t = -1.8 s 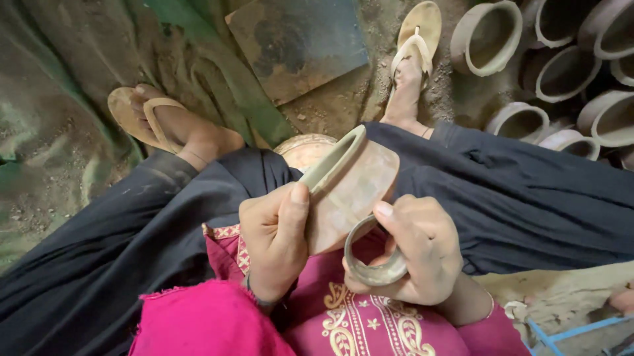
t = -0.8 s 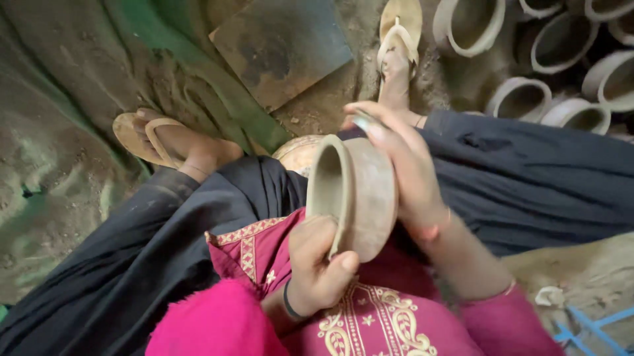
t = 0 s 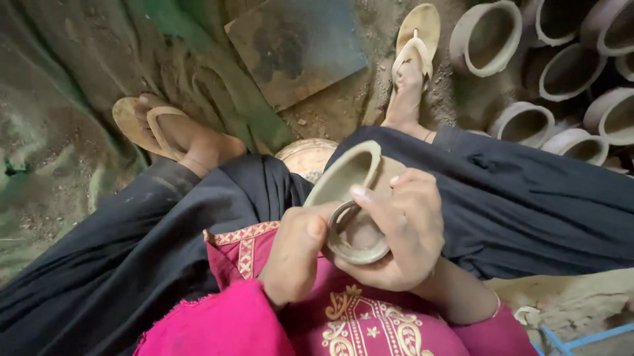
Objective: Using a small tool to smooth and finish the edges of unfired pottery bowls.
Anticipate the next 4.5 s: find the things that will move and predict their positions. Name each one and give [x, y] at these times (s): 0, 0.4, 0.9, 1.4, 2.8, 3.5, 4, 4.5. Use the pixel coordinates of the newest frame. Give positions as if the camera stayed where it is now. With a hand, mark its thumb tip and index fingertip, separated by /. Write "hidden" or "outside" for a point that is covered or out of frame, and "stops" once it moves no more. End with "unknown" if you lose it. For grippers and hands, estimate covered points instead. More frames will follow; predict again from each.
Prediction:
unfired clay bowl: [359, 190] [354, 192] [357, 201] [358, 194] [327, 188] [343, 194] [344, 191] [342, 188]
metal ring scraping tool: [359, 232] [357, 231] [376, 247] [361, 227] [376, 237] [379, 238] [384, 231] [366, 250]
left hand: [314, 214]/[360, 214] [324, 208]/[352, 221] [324, 204]/[352, 217] [329, 206]/[339, 227] [352, 252]/[330, 215] [349, 255]/[348, 190] [344, 253]/[342, 190] [290, 217]/[328, 183]
right hand: [329, 245]/[362, 193] [327, 240]/[351, 194] [335, 249]/[362, 204] [331, 237]/[354, 189] [350, 251]/[364, 202] [352, 246]/[378, 196] [354, 245]/[376, 193] [335, 251]/[374, 211]

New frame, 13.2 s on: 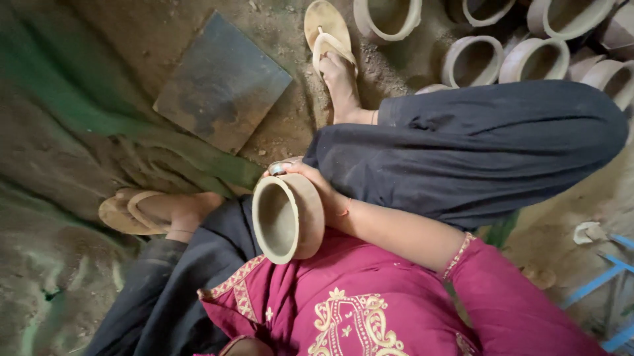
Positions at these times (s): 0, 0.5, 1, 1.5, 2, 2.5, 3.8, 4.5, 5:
unfired clay bowl: [288, 218] [288, 221] [290, 222] [286, 226] [280, 242] [263, 244] [296, 215] [253, 254] [249, 261]
metal ring scraping tool: [278, 169] [276, 172] [275, 173] [291, 179] [329, 293] [297, 263] [306, 303] [268, 284] [302, 273]
right hand: [283, 166]/[269, 177] [282, 167]/[270, 178] [282, 168]/[267, 181] [290, 196]/[276, 171] [321, 293]/[311, 267] [295, 278]/[275, 238] [298, 297]/[281, 277] [267, 301]/[237, 257] [307, 297]/[268, 258]

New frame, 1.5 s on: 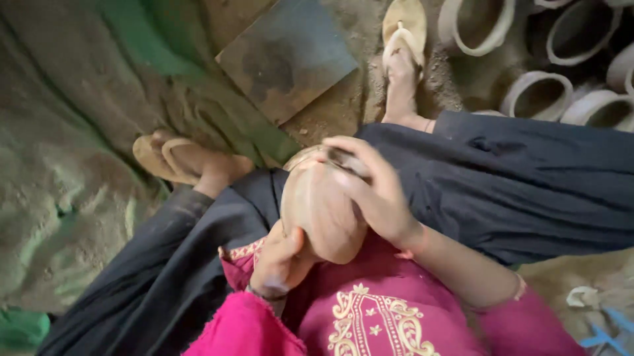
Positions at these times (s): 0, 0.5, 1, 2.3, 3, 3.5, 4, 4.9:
unfired clay bowl: [323, 206] [314, 219] [304, 216] [320, 199] [291, 223] [287, 228] [304, 223] [313, 229]
metal ring scraping tool: [345, 161] [359, 281] [339, 243] [330, 285] [303, 255] [340, 254] [330, 294] [337, 266]
left hand: [295, 228]/[323, 198] [271, 227]/[308, 199] [273, 248]/[314, 192] [225, 154]/[223, 149] [285, 237]/[321, 226] [241, 273]/[322, 228] [278, 261]/[334, 236] [301, 300]/[343, 237]
right hand: [339, 177]/[331, 149] [348, 279]/[350, 251] [330, 257]/[324, 212] [321, 277]/[313, 253] [293, 272]/[281, 220] [334, 279]/[311, 230] [317, 277]/[303, 257] [320, 272]/[328, 231]

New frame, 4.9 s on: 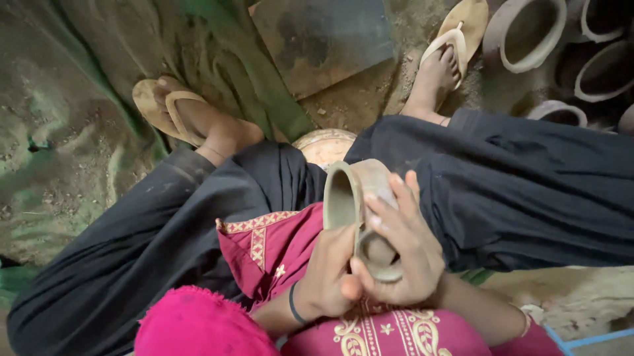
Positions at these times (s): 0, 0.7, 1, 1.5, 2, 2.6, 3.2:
unfired clay bowl: [361, 210] [371, 221] [364, 210] [356, 216] [374, 226] [343, 198] [363, 204]
metal ring scraping tool: [380, 254] [399, 163] [413, 232] [377, 201] [376, 223] [373, 251] [368, 237]
left hand: [348, 282]/[380, 225] [383, 272]/[365, 268] [357, 233]/[375, 227] [329, 271]/[376, 237] [384, 298]/[376, 264] [307, 203]/[358, 179] [339, 222]/[377, 214]
right hand: [355, 256]/[383, 215] [417, 159]/[380, 143] [402, 260]/[399, 193] [357, 217]/[362, 172] [369, 163]/[353, 165] [348, 248]/[373, 212] [341, 253]/[353, 197]

